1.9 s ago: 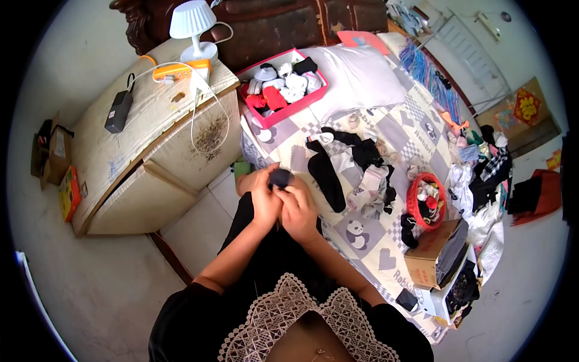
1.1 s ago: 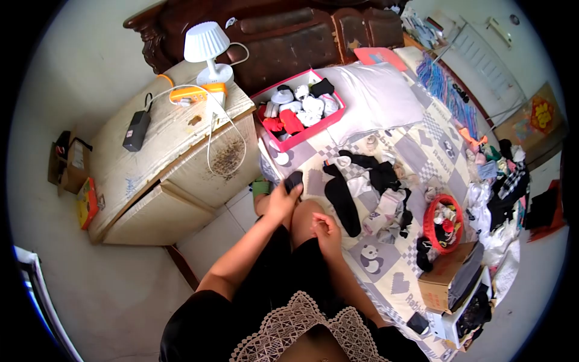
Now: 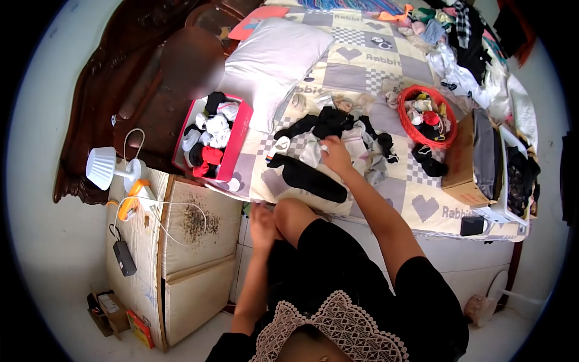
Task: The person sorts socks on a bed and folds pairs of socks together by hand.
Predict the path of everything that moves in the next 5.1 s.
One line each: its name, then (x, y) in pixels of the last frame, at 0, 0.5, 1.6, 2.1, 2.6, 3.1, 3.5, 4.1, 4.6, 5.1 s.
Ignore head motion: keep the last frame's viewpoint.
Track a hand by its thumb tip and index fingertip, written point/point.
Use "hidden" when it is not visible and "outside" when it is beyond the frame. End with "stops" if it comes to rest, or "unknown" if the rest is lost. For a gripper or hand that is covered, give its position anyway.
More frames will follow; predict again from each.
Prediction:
folded black socks: (327, 128) (321, 132) (271, 181) (203, 133) (208, 137) stops
folded black socks: (337, 118) (337, 118) (337, 118) (337, 118) (337, 118) (331, 118) (292, 143) (202, 128) stops
crumpled black sock: (298, 126) (298, 126) (298, 126) (298, 126) (298, 126) (298, 126) (298, 126) (298, 126) (298, 126) (335, 135)
left hand: (272, 217)/(263, 204) (280, 221)/(278, 214) (264, 191)/(263, 172) (211, 143)/(205, 130) (222, 148)/(214, 135) (296, 198)/(297, 188) (279, 153)/(274, 144) (216, 147)/(216, 133) (228, 140)/(218, 134) (267, 158)/(261, 162)
right hand: (321, 151)/(321, 143) (329, 138)/(324, 137) (288, 187)/(291, 193) (300, 192)/(299, 195) (318, 177)/(316, 179) (336, 130)/(335, 115) (302, 145)/(297, 144) (304, 178)/(302, 173) (298, 140)/(295, 136) (340, 142)/(342, 136)

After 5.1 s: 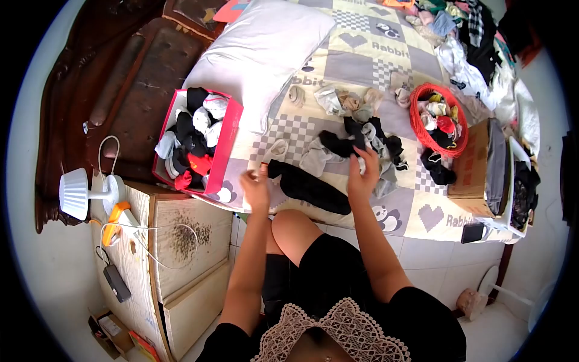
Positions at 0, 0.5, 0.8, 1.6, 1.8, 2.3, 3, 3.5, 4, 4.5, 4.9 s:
flat black sock: (306, 187) (290, 184) (267, 218) (223, 278) (256, 314) (257, 271) (259, 276) (254, 274) (250, 272) (231, 268) (280, 266)
crumpled black sock: (344, 142) (369, 208) (324, 208) (250, 256) (246, 258) (275, 231) (280, 220) (295, 270) (292, 231) (313, 262) (276, 250)
left hand: (262, 167)/(255, 171) (267, 177)/(271, 167) (256, 218)/(255, 212) (207, 273)/(209, 263) (201, 273)/(214, 261) (238, 262)/(235, 240) (242, 256)/(247, 260) (280, 264)/(277, 262) (233, 262)/(237, 257) (221, 268)/(201, 251) (276, 266)/(264, 248)
right hand: (354, 157)/(356, 150) (376, 205)/(377, 190) (332, 246)/(348, 191) (238, 276)/(239, 266) (234, 278)/(251, 285) (271, 249)/(246, 233) (297, 201)/(291, 197) (266, 290)/(247, 260) (314, 233)/(313, 221) (267, 265)/(259, 229) (260, 262)/(259, 250)

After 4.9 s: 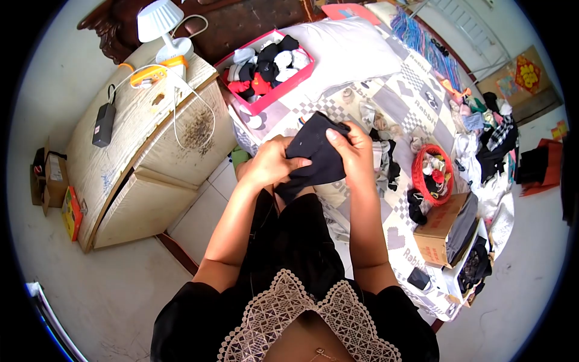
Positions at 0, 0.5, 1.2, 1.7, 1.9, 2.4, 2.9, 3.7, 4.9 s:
flat black sock: (298, 176) (302, 165) (291, 177) (287, 179) (288, 179) (289, 190) (288, 189) (295, 182) (292, 181)
crumpled black sock: (322, 148) (342, 137) (342, 128) (291, 167) (290, 167) (291, 178) (301, 173) stops
left hand: (307, 166)/(302, 150) (287, 143)/(303, 140) (295, 195)/(298, 193) (281, 187)/(296, 193) (290, 188)/(299, 194) (295, 221)/(304, 210) (289, 227)/(301, 220) (292, 177)/(283, 176) (277, 183)/(272, 183)
right hand: (330, 132)/(328, 129) (361, 116)/(355, 116) (347, 112)/(352, 102) (292, 207)/(288, 196) (292, 210)/(290, 199) (291, 161)/(293, 153) (321, 125)/(318, 129) (310, 157)/(309, 159) (323, 153)/(319, 146)

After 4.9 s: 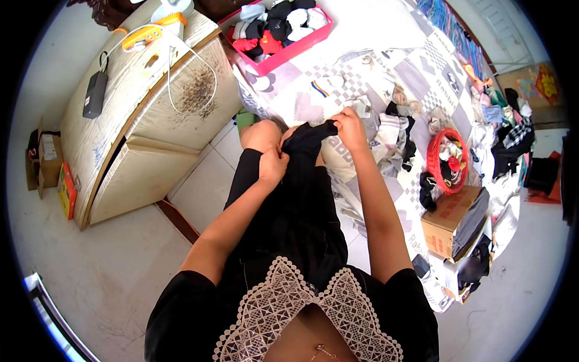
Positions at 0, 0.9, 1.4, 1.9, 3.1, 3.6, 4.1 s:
flat black sock: (300, 151) (302, 149) (304, 148) (300, 137) (301, 143) stops
crumpled black sock: (306, 142) (304, 141) (307, 139) (304, 130) (303, 138) stops
left hand: (283, 152)/(278, 152) (286, 154)/(281, 150) (295, 139)/(282, 133) (283, 150)/(280, 147) (296, 177)/(297, 181) (297, 187)/(306, 176) (304, 181)/(305, 176)
right hand: (337, 123)/(333, 114) (333, 112)/(332, 114) (317, 123)/(319, 123) (296, 171)/(300, 158) (305, 195)/(304, 183) (316, 187)/(314, 176) (316, 183)/(317, 174)

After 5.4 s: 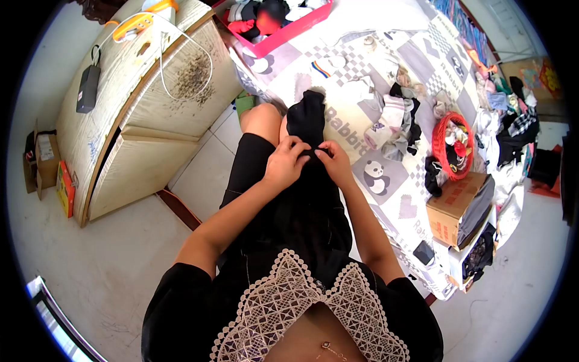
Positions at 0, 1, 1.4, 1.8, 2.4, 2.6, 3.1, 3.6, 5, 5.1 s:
flat black sock: (307, 127) (308, 129) (310, 131) (312, 133) (312, 133) (318, 136) (318, 148) (316, 151) (320, 158) (321, 161)
crumpled black sock: (308, 123) (309, 126) (311, 128) (313, 131) (313, 131) (320, 134) (319, 146) (316, 149) (320, 158) (321, 161)
left hand: (307, 159)/(306, 147) (306, 148)/(303, 142) (300, 147)/(293, 144) (308, 155)/(312, 144) (308, 156)/(312, 146) (312, 160)/(315, 151) (311, 167)/(313, 159) (312, 171)/(314, 163) (313, 155)/(308, 132) (308, 157)/(312, 135)
right hand: (318, 152)/(320, 149) (321, 142)/(325, 149) (315, 156)/(320, 147) (319, 143)/(319, 148) (324, 114)/(326, 115) (335, 114)/(337, 116) (336, 132)/(331, 145) (330, 139)/(333, 143) (321, 165)/(328, 156) (320, 171)/(329, 157)

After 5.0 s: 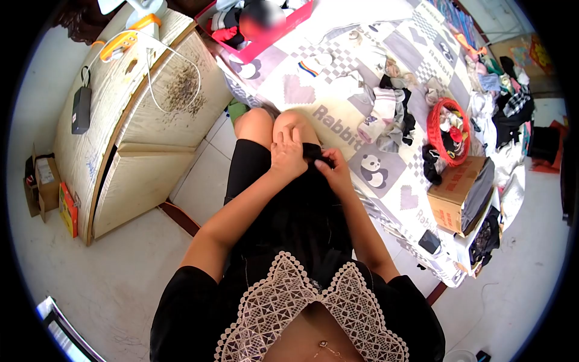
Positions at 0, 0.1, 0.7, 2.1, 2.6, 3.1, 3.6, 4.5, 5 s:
flat black sock: (314, 157) (315, 160) (311, 148) (306, 116) (311, 136) (307, 137) (303, 140) (307, 139) (301, 109)
crumpled black sock: (314, 157) (315, 160) (311, 148) (306, 116) (311, 136) (307, 137) (303, 140) (307, 139) (301, 109)
left hand: (307, 155)/(300, 132) (303, 157)/(304, 135) (307, 160)/(303, 140) (299, 130)/(285, 115) (306, 155)/(306, 136) (305, 141)/(300, 115) (307, 132)/(300, 130) (307, 149)/(297, 139) (293, 124)/(286, 124)
right hand: (316, 164)/(322, 154) (315, 170)/(322, 155) (328, 142)/(321, 137) (334, 108)/(331, 109) (313, 127)/(321, 126) (317, 118)/(322, 120) (305, 117)/(310, 124) (316, 117)/(325, 121) (319, 134)/(335, 124)

